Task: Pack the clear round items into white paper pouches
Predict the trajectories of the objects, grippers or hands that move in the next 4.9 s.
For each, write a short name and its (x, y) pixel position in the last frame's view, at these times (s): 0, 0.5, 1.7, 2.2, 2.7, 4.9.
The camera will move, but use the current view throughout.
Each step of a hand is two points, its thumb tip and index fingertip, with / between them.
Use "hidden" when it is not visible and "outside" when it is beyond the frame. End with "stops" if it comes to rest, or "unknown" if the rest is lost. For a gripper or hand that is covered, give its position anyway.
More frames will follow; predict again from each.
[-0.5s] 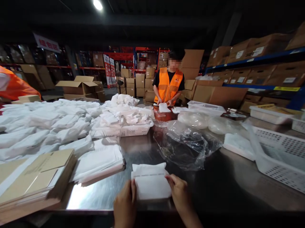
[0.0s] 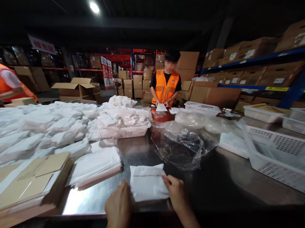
white paper pouch: (148, 182) (144, 175) (147, 186) hidden hidden hidden
left hand: (122, 188)/(126, 190) (144, 184)/(153, 172) (139, 186)/(140, 171) (97, 152)/(100, 147) (94, 155)/(91, 160) (132, 184)/(139, 179)
right hand: (162, 176)/(166, 187) (156, 175)/(152, 163) unknown

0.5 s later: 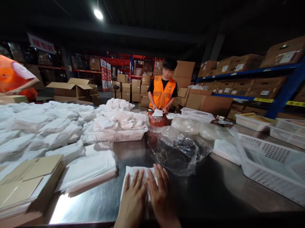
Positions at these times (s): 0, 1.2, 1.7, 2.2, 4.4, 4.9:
white paper pouch: (141, 181) (143, 192) hidden hidden hidden hidden
clear round item: hidden hidden hidden hidden (168, 156) outside
left hand: (140, 190)/(149, 177) (136, 191)/(137, 176) (93, 156)/(96, 151) (89, 158)/(85, 164) (128, 190)/(135, 184) (131, 195)/(139, 175)

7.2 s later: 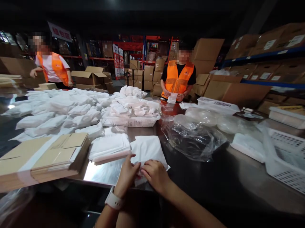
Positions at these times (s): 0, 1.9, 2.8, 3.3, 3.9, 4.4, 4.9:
white paper pouch: (150, 155) (153, 159) (151, 143) (150, 138) (159, 173) (162, 180) (160, 172)
left hand: (140, 161)/(136, 155) (132, 163)/(139, 160) (146, 131)/(146, 133) (142, 120)/(143, 124) (147, 189)/(150, 184) (151, 190)/(149, 188) (149, 191)/(150, 188)

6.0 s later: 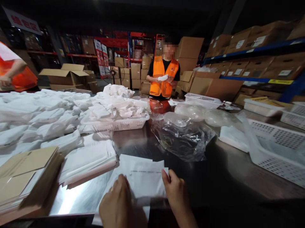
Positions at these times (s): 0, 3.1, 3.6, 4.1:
white paper pouch: (119, 172) hidden (137, 169) (134, 171)
clear round item: hidden (180, 143) (181, 143) (151, 213)
right hand: (163, 170)/(165, 179) (191, 151)/(181, 146) (184, 149)/(182, 148) (163, 224)/outside

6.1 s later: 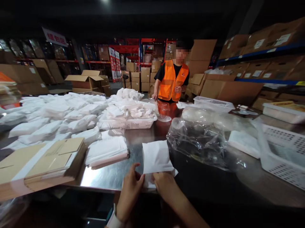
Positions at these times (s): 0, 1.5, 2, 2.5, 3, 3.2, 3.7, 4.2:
white paper pouch: (157, 161) (160, 169) (161, 170) (160, 167) (162, 171) (162, 168) (162, 174) (161, 174)
left hand: (144, 173)/(141, 164) (155, 152)/(162, 150) (142, 164)/(161, 159) (143, 181)/(158, 174) (150, 180)/(154, 180) (147, 171)/(148, 181) (144, 168)/(146, 174) (142, 169)/(142, 173)

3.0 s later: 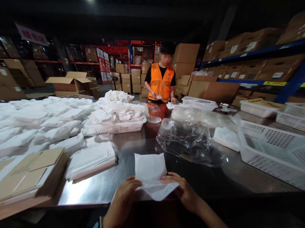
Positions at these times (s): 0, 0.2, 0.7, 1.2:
left hand: (138, 186)/(143, 186) (136, 177)/(137, 188) (133, 174)/(135, 180) (132, 175)/(132, 180)
right hand: (173, 187)/(160, 184) (171, 176)/(165, 185) (168, 170)/(167, 178) (169, 170)/(168, 175)

